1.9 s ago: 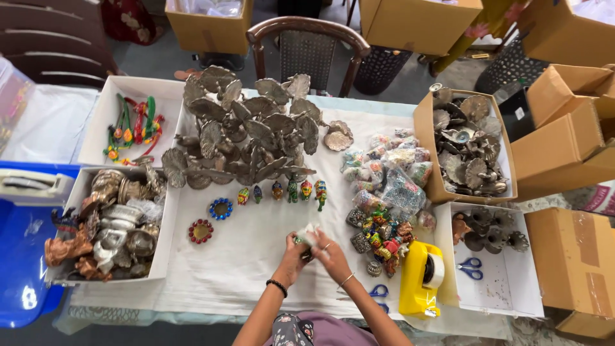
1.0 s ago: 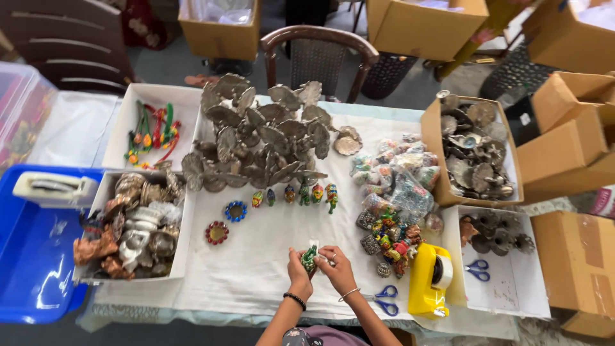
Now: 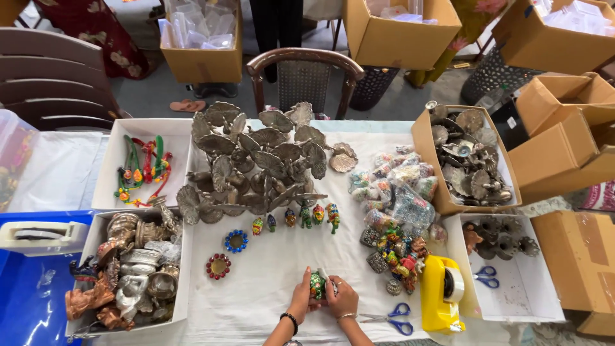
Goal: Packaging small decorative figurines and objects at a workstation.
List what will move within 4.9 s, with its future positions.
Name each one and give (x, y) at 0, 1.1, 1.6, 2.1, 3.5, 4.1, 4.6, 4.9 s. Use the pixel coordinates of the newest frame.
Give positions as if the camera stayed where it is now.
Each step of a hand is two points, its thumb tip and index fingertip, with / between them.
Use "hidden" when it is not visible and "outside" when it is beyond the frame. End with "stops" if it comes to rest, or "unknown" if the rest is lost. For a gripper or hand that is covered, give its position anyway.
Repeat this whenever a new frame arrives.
white wiping cloth: (327, 282) (324, 281) (324, 285) (324, 286) (314, 273) (316, 280) (327, 289) (333, 295)
left hand: (307, 267)/(319, 288) (304, 268)/(320, 286) (304, 270)/(318, 289) (306, 270)/(317, 290) (307, 274)/(323, 282) (306, 275)/(321, 282) (309, 276)/(320, 290) (306, 271)/(323, 275)
right hand: (328, 280)/(328, 279) (325, 280)/(326, 278) (325, 283)/(326, 281) (327, 284)/(328, 282) (321, 285)/(323, 272) (317, 302)/(315, 276) (312, 274)/(315, 260) (302, 292)/(305, 267)

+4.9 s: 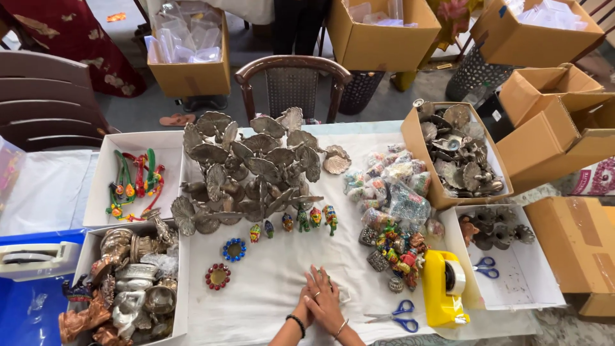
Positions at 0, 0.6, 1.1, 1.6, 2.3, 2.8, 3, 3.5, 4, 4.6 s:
green painted elephant figurine: (319, 276) (321, 264) (319, 265) (320, 265) (295, 267) (294, 270) (295, 273) (300, 275) (298, 280) (293, 273)
white wiping cloth: (340, 295) (317, 248) (324, 254) (329, 270) (311, 302) (309, 301) (311, 307) (317, 288) (314, 288) (308, 279)
left hand: (310, 274)/(328, 277) (314, 258)/(326, 258) (311, 256)/(327, 251) (311, 259)/(324, 255) (286, 263)/(293, 261) (284, 266)/(302, 268) (284, 269)/(302, 269) (286, 271)/(306, 274) (285, 272)/(304, 278) (280, 267)/(298, 274)
right hand: (308, 295)/(309, 269) (319, 247)/(311, 243) (331, 252)/(328, 242) (338, 264)/(324, 257) outside/(318, 329) (375, 324)/(343, 318) (334, 295)/(313, 295) (325, 299)/(321, 280) (323, 292)/(317, 273) (312, 285)/(312, 269)

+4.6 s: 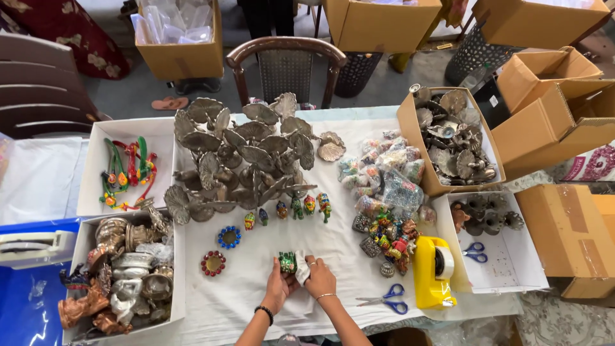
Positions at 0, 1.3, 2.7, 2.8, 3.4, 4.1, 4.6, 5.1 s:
green painted elephant figurine: (287, 263) (291, 267) (303, 273) (302, 273) (313, 275) (316, 250) (318, 266) (301, 263)
white wiping cloth: (302, 269) (305, 272) (311, 288) (312, 290) (318, 281) (321, 280) (323, 279) (309, 260)
left hand: (275, 257)/(293, 264) (278, 261)/(296, 266) (297, 269)/(308, 265) (294, 269)/(305, 262) (312, 281)/(311, 266) (308, 248)/(316, 246) (308, 265)/(315, 261) (291, 265)/(300, 259)
right hand: (306, 275)/(306, 259) (308, 277)/(309, 262) (305, 253)/(301, 242) (304, 252)/(300, 243) (313, 251)/(305, 259) (318, 265)/(317, 250) (317, 240)/(310, 241) (311, 231)/(306, 239)

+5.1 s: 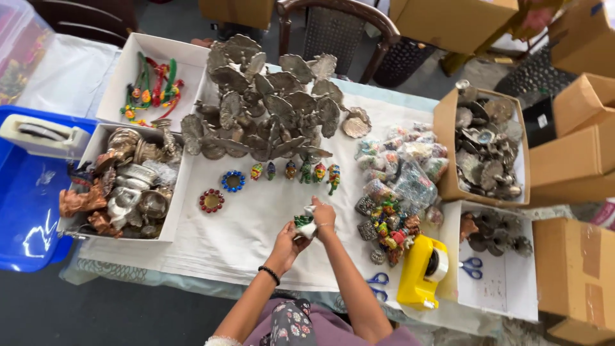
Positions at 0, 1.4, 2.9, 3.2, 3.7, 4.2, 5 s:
green painted elephant figurine: (301, 224) (283, 224) hidden hidden hidden (297, 257) (288, 231)
white wiping cloth: (308, 225) (296, 248) (274, 209) (290, 223) (291, 244) (314, 248) (303, 235)
left hand: (292, 222)/(301, 220) (275, 212)/(285, 219) (270, 212)/(277, 207) (274, 213)/(281, 224) (281, 226)/(283, 244) (288, 234)/(298, 244) (282, 216)/(292, 220)
right hand: (319, 199)/(311, 205) (295, 248)/(292, 235) (282, 220)/(285, 210) (283, 232)/(286, 230) (291, 250)/(295, 243) (310, 254)/(309, 250) (303, 238)/(315, 214)

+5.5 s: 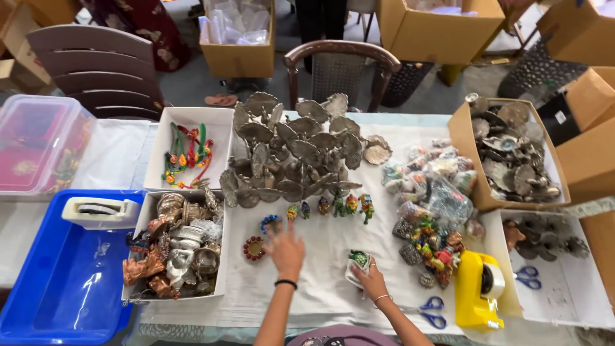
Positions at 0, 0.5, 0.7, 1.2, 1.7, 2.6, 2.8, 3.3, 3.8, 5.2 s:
green painted elephant figurine: (359, 259) (358, 256) (359, 256) (357, 256) (354, 256) (349, 257) (347, 265) (341, 260) (328, 252) hidden
white wiping cloth: (354, 274) (353, 270) (355, 270) (354, 270) (352, 269) (349, 269) (356, 254) (347, 248) (353, 233) hidden
blue beaded tealight holder: (271, 225) (251, 246) stops
left hand: (302, 239)/(292, 221) (269, 253)/(250, 247) (288, 234)/(279, 218) (289, 226)/(278, 211) (293, 215)/(285, 199) (337, 254)/(332, 249) (335, 251)/(342, 253) (331, 248)/(340, 250) (321, 237)/(331, 242) (336, 247)/(349, 246)
right hand: (352, 265)/(362, 253) (351, 262)/(357, 259) (353, 264)/(359, 261) (352, 266)/(357, 257) (350, 266)/(356, 255) (346, 263)/(351, 259) (354, 256)/(353, 246) (348, 245)/(348, 249) (351, 235)/(349, 231) (341, 256)/(331, 242)

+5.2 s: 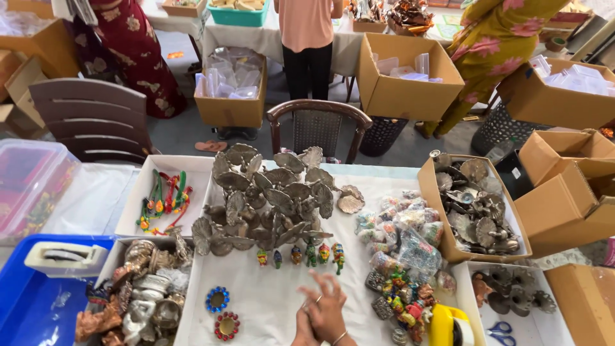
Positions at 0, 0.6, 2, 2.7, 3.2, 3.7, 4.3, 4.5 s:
green painted elephant figurine: hidden (295, 305) (290, 317) hidden hidden (301, 306) (289, 306) (287, 309)
white wiping cloth: hidden (293, 286) (303, 311) hidden hidden (301, 290) hidden hidden
left hand: (308, 298)/(323, 297) (289, 290)/(302, 289) (280, 311)/(294, 305) (295, 292)/(310, 290) (302, 297)/(315, 291) (298, 286)/(307, 288) (284, 294)/(295, 296) (276, 293)/(295, 298)
right hand: (309, 307)/(299, 291) (294, 284)/(288, 284) (296, 320)/(304, 295) (286, 302)/(282, 286) (283, 299)/(283, 291) (303, 281)/(296, 279) (290, 305)/(289, 290) (285, 312)/(282, 298)

